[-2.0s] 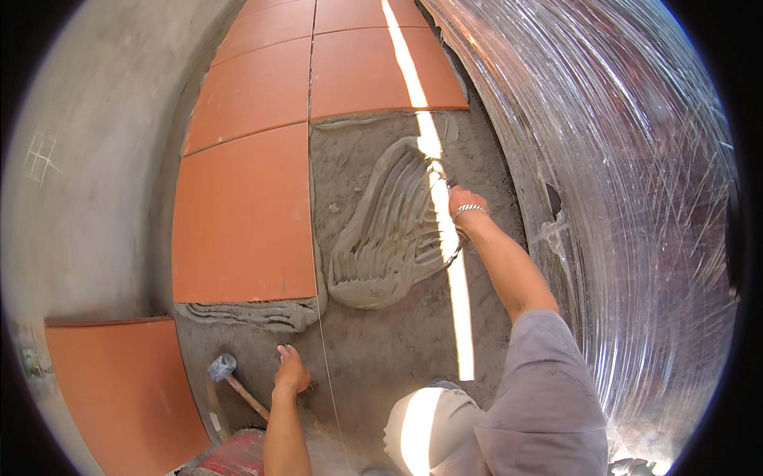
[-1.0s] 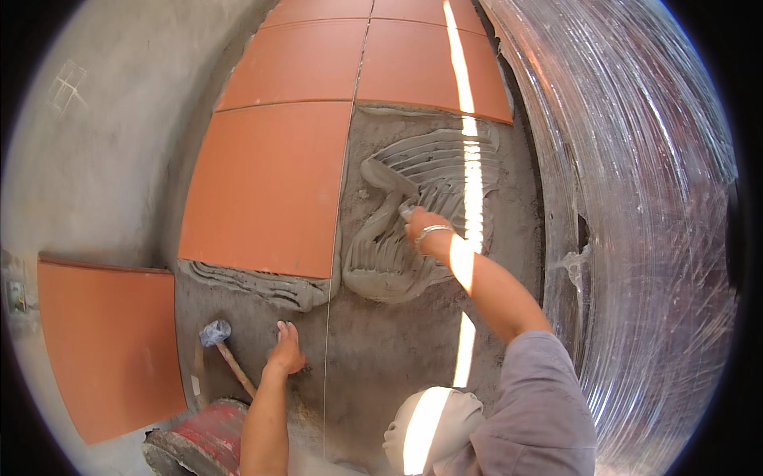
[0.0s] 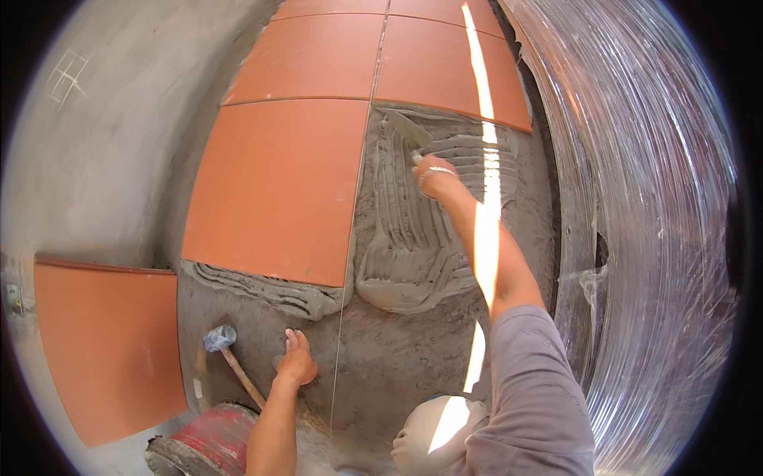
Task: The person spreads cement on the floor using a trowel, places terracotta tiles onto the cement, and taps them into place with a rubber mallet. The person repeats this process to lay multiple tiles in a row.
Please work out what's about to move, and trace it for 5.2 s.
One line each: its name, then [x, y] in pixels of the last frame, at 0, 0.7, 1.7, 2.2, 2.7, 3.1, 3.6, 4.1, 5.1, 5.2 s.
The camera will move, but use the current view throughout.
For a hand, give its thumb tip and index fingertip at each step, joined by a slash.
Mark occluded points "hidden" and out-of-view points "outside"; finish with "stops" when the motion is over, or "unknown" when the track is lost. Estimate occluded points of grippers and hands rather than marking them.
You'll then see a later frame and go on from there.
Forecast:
notched trowel with wooden handle: [412, 140] [506, 162] [529, 161] [528, 172] [540, 165] [474, 149] [408, 126] [425, 152] [414, 286] [425, 290]
right hand: [419, 172]/[424, 170] [508, 185]/[508, 182] [522, 185]/[530, 188] [522, 192]/[529, 195] [531, 189]/[535, 190] [464, 184]/[466, 181] [420, 154]/[423, 151] [442, 171]/[442, 169] [448, 311]/[449, 308] [448, 321]/[453, 317]

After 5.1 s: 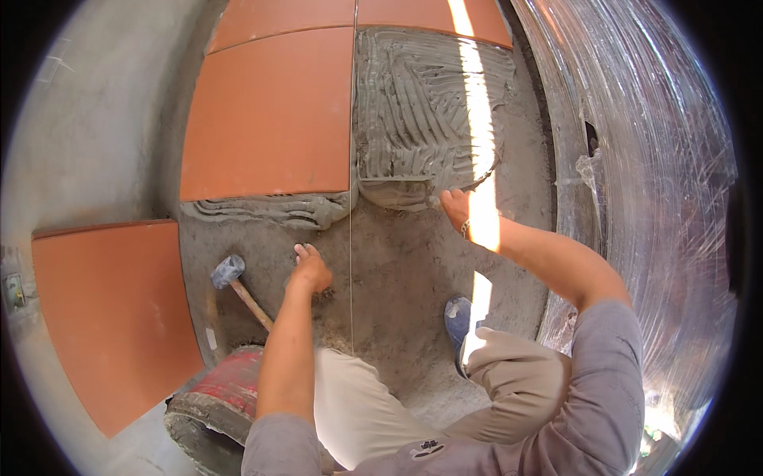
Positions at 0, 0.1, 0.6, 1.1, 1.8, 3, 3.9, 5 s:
notched trowel with wooden handle: [417, 186] [428, 188] [419, 205] [494, 191] [481, 150] [483, 73] [507, 200] [461, 149]
left hand: [322, 274]/[304, 246] [319, 274]/[306, 246] [305, 265]/[303, 246] [314, 269]/[295, 241] [313, 277]/[293, 245] [313, 285]/[293, 249] [313, 273]/[289, 241] [323, 276]/[302, 241]
right hand: [454, 208]/[454, 205] [455, 216]/[459, 213] [408, 248]/[420, 249] [478, 223]/[479, 228] [475, 185]/[479, 180] [446, 67]/[443, 70] [490, 190]/[482, 194] [468, 200]/[474, 199]

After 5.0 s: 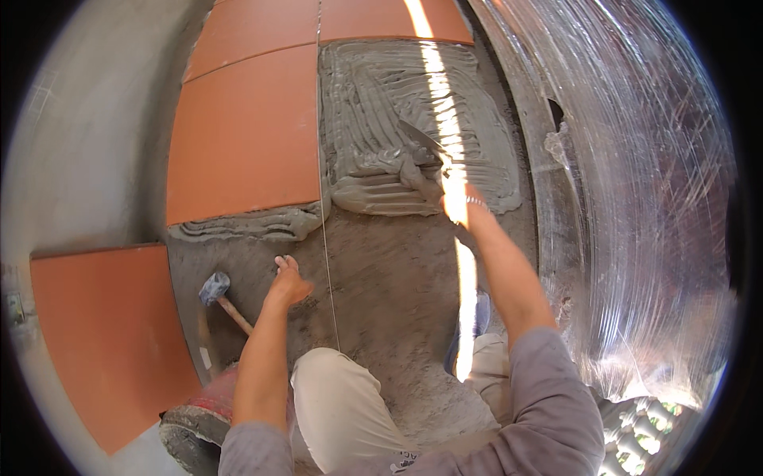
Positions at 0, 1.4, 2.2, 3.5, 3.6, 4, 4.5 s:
notched trowel with wooden handle: [429, 148] [360, 132] [369, 208] [398, 224] [398, 227] [404, 222] [502, 212]
right hand: [442, 197]/[448, 195] [395, 143]/[396, 142] [399, 230]/[398, 224] [440, 236]/[438, 229] [435, 251]/[439, 241] [396, 260]/[412, 263] [486, 236]/[498, 242]

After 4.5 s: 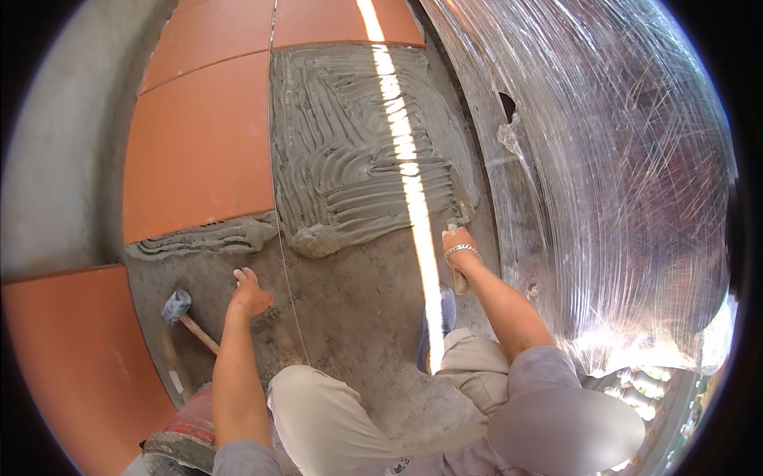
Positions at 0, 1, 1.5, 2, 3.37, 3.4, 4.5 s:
notched trowel with wooden handle: [458, 207] [466, 211] [401, 167] [411, 177] [395, 74] [388, 78] [423, 70]
left hand: [269, 300]/[245, 269] [273, 282]/[251, 261] [268, 315]/[244, 279] [270, 315]/[241, 283] [272, 325]/[243, 292] [272, 325]/[243, 292] unknown
right hand: [444, 233]/[457, 237] [481, 247]/[499, 233] [423, 193]/[433, 192] [434, 198]/[445, 194] [384, 107]/[386, 104] [381, 110]/[382, 105] [419, 86]/[423, 90]

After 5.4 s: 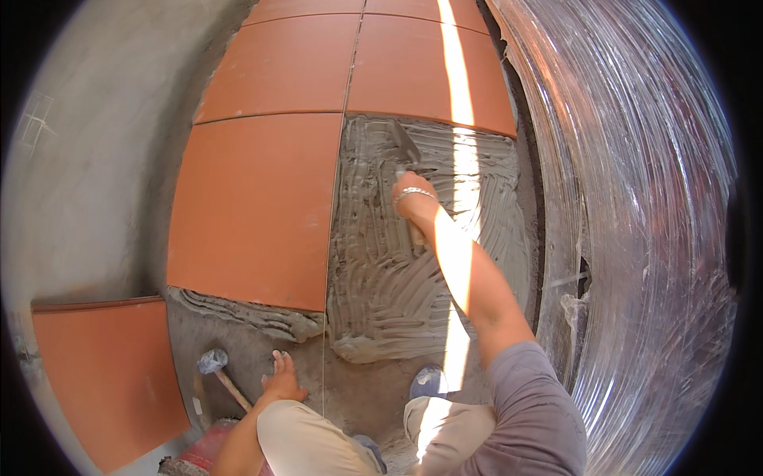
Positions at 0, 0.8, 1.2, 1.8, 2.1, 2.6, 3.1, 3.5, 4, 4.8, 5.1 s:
notched trowel with wooden handle: [407, 152] [401, 199] [400, 273] [395, 361] [440, 286] [453, 333] [475, 312] [474, 305] hidden hidden hidden
left hand: [304, 392]/[284, 356] [305, 390]/[284, 354] [303, 386]/[283, 351] [303, 380]/[280, 347] [297, 374]/[274, 340] [292, 369]/[269, 338] [294, 368]/[270, 338] [295, 369]/[273, 339] [314, 381]/[290, 345] [235, 355]/[227, 342] [72, 359]/[53, 353]
right hand: [401, 196]/[404, 190] [430, 224]/[431, 218] [436, 296]/[444, 299] [428, 374]/[432, 372] [466, 324]/[464, 321] [478, 371]/[478, 353] [475, 355]/[484, 340] [474, 343]/[483, 335] [466, 405]/[473, 401] [439, 365]/[445, 356] [439, 370]/[444, 361]

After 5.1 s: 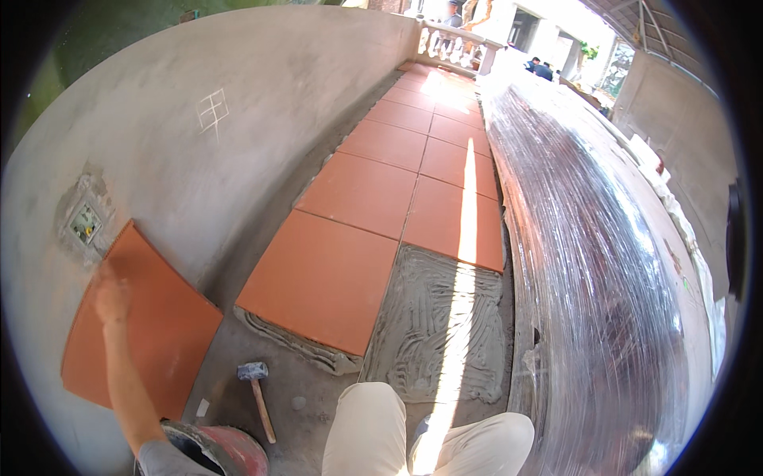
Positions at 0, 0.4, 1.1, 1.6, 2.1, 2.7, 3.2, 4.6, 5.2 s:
square terracotta tile: [141, 327] [143, 324] [141, 332] [150, 335] [159, 345] [225, 234] [342, 195] [369, 228] [416, 330]
left hand: [126, 289]/[108, 268] [104, 310]/[86, 288] [110, 326]/[92, 310] [118, 335]/[103, 321] [126, 341]/[107, 322] [149, 180]/[96, 153] unknown
right hand: [433, 417]/[437, 415] [447, 433]/[450, 430] [479, 473]/[481, 470] outside/[483, 473] outside [424, 398]/[402, 391] [323, 320]/[275, 308] [485, 297]/[462, 296] [486, 360]/[477, 373]

